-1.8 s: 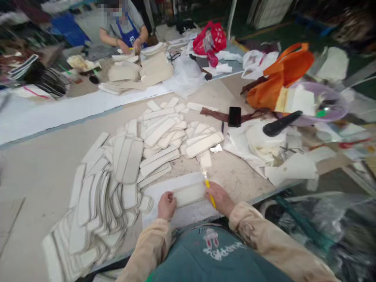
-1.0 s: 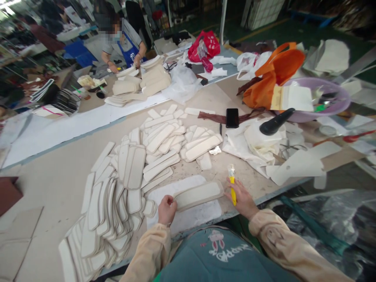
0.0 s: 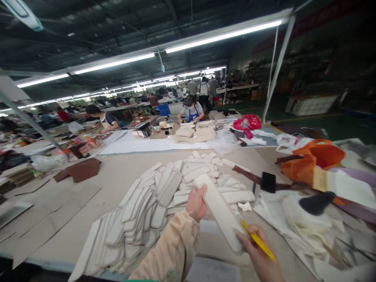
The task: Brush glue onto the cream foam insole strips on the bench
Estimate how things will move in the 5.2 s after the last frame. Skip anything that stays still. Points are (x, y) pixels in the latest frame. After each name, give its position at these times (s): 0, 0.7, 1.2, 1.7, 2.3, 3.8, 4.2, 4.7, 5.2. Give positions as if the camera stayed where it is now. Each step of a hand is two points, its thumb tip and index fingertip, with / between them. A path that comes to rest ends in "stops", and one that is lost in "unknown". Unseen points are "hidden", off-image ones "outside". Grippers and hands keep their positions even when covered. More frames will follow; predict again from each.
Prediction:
yellow-handled glue brush: (257, 239) (246, 234) (238, 229) (236, 229) (229, 228) (257, 268) (247, 266) (212, 240) (254, 254)
two-layer cream insole strip: (220, 213) (214, 208) (209, 207) (210, 210) (208, 212) (198, 172) stops
left hand: (208, 184)/(208, 182) (198, 186)/(196, 183) (193, 184)/(191, 180) (188, 183)/(187, 181) (182, 179)/(184, 181) (200, 257)/(201, 230) (199, 255)/(198, 230) stops
right hand: (241, 235)/(249, 235) (231, 231)/(239, 231) (227, 224)/(232, 225) (222, 227)/(230, 226) (216, 225)/(225, 227) (251, 267)/(250, 261) (243, 266)/(239, 262) (210, 236)/(208, 240) (248, 250)/(247, 249)

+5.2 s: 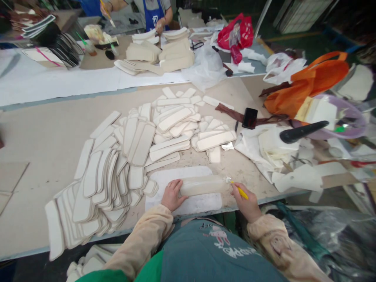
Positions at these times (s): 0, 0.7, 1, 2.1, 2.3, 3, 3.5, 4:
yellow-handled glue brush: (238, 189) (200, 193) (222, 191) (211, 194) (222, 189) (209, 191) (223, 190) (208, 200)
right hand: (234, 188)/(232, 186) (196, 191)/(193, 194) (217, 189)/(214, 190) (209, 195)/(205, 190) (219, 187)/(218, 186) (203, 189)/(202, 192) (218, 189)/(216, 191) (207, 201)/(203, 198)

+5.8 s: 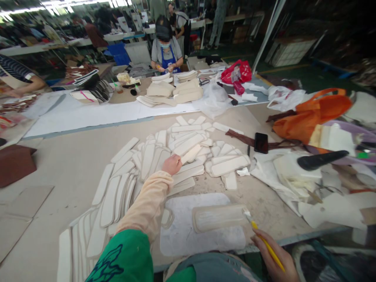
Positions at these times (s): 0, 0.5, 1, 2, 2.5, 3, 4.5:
yellow-handled glue brush: (264, 242) (273, 233) (270, 233) (258, 221) (260, 218) (234, 221) (298, 206)
beige insole base strip: (221, 217) (221, 217) (221, 217) (221, 217) (221, 217) (221, 217) (278, 205)
cream foam strip: (190, 154) (231, 238) (228, 229) (223, 218) (222, 216) (222, 215) (274, 202)
left hand: (179, 162)/(181, 163) (224, 235)/(222, 239) (207, 236)/(199, 228) (202, 220)/(195, 213) (202, 219)/(197, 214) (202, 217)/(197, 216) (283, 167)/(275, 168)
right hand: (257, 244)/(255, 232) (264, 233)/(269, 230) (261, 234)/(264, 232) (252, 224)/(254, 222) (256, 220)/(254, 216) (234, 229)/(229, 224) (277, 202)/(285, 201)

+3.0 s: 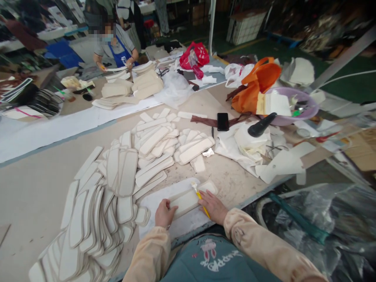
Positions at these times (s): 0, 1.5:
yellow-handled glue brush: (201, 201) (218, 173)
beige insole base strip: (192, 200) (189, 177)
cream foam strip: (192, 198) (190, 174)
left hand: (175, 206)/(170, 206) (174, 144)/(182, 145)
right hand: (202, 207)/(198, 204) (200, 175)/(211, 172)

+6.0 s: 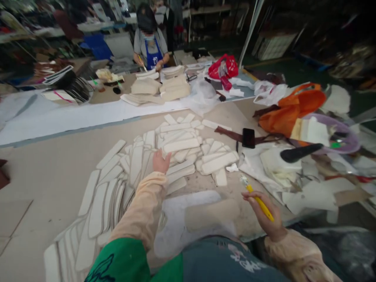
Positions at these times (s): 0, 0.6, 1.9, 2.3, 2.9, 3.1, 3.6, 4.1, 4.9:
yellow-handled glue brush: (258, 200) (246, 232) (212, 237) (243, 220) (208, 232) (212, 224) (214, 229) (219, 224) (253, 222)
left hand: (171, 156)/(167, 156) (200, 236)/(194, 213) stops
right hand: (250, 203)/(249, 199) (242, 229)/(236, 230) (211, 237)/(211, 238) (235, 218)/(233, 220) (204, 234)/(200, 234) (209, 224)/(206, 226) (210, 228)/(208, 231) (213, 222)/(210, 224) (246, 221)/(242, 220)

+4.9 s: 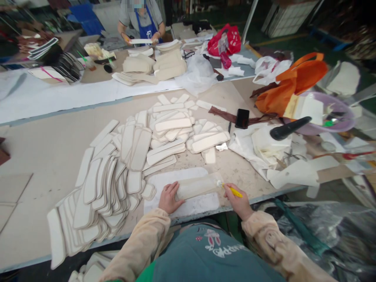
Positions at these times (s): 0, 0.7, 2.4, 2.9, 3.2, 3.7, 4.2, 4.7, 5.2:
yellow-handled glue brush: (231, 189) (232, 187) hidden hidden hidden (239, 191) (236, 198) (231, 189) (224, 183)
cream foam strip: (165, 149) (165, 149) (165, 149) (165, 149) (165, 149) (166, 129) (199, 206) (201, 190) (198, 187)
left hand: (183, 201)/(179, 185) (183, 201)/(180, 185) (166, 170)/(168, 167) (164, 149)/(165, 149) (162, 147)/(163, 147) (158, 140)/(161, 141) (192, 205)/(192, 207) (177, 197)/(173, 193) (176, 193)/(173, 189)

